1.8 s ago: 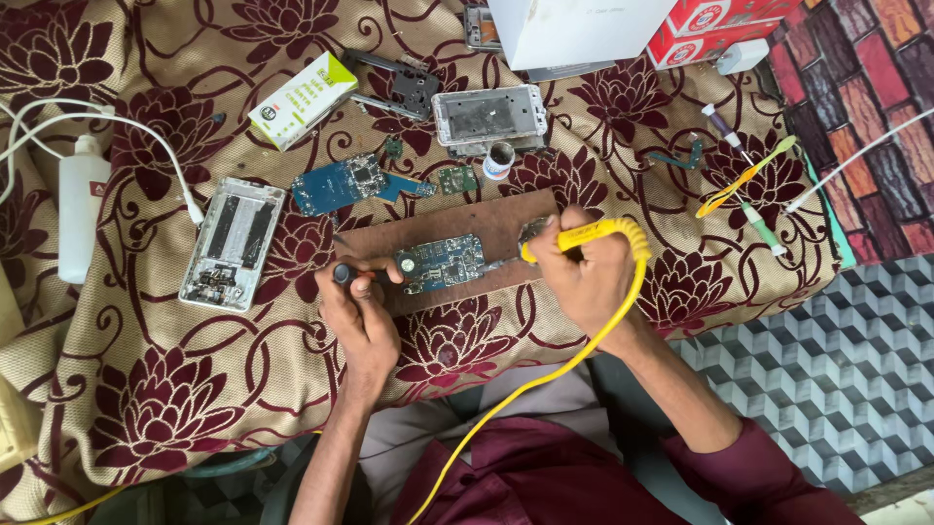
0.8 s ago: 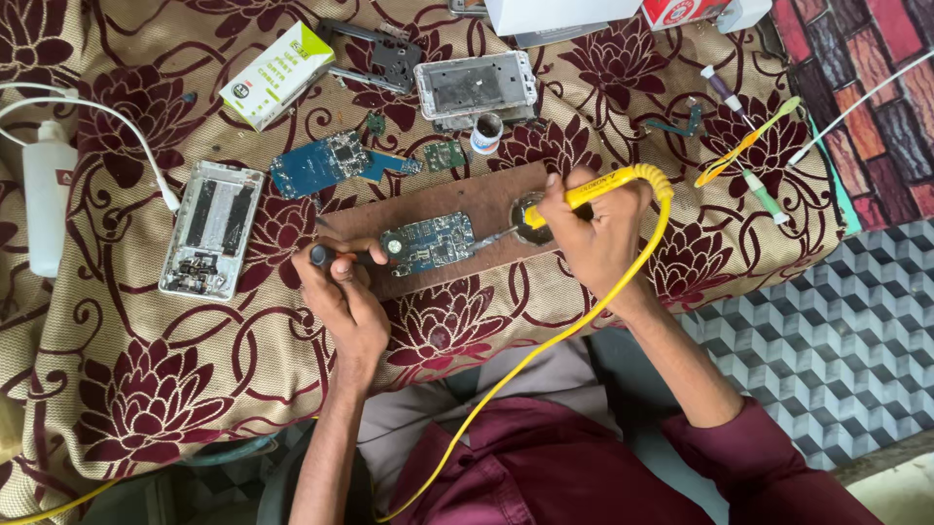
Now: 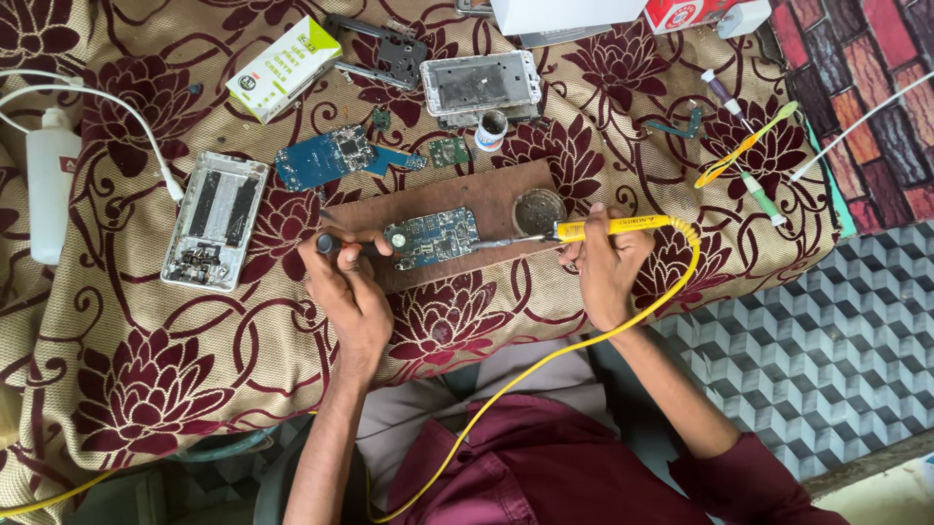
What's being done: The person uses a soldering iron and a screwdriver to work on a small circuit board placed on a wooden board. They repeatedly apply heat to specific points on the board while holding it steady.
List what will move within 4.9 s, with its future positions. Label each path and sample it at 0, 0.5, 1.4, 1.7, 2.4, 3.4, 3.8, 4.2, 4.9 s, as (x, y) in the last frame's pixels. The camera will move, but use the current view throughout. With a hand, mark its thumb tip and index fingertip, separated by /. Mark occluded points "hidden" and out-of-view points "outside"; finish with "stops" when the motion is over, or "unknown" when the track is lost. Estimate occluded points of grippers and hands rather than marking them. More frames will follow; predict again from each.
yellow soldering iron: (576, 230) (573, 247) (577, 247) (582, 224) (546, 253) (537, 253) (540, 252) (540, 253) (550, 243)
right hand: (596, 206)/(578, 242) (590, 228)/(569, 248) (595, 226)/(579, 249) (622, 217)/(580, 221) (552, 261)/(556, 244) (539, 256)/(544, 247) (549, 250)/(549, 248) (547, 251)/(547, 247) (565, 236)/(559, 236)

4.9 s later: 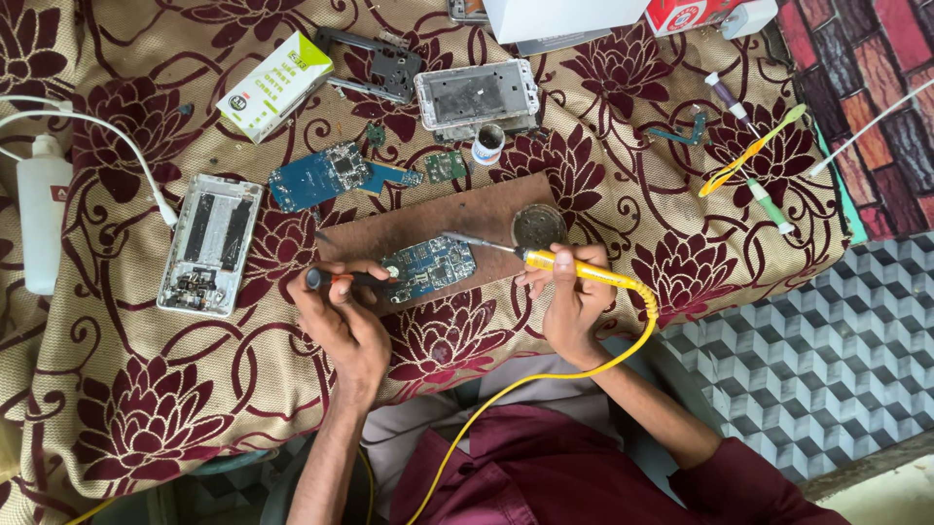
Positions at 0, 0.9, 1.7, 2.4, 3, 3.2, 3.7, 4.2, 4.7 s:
yellow soldering iron: (547, 261) (539, 264) (533, 269) stops
right hand: (562, 255)/(556, 253) (549, 260)/(547, 258) (544, 271)/(543, 261) stops

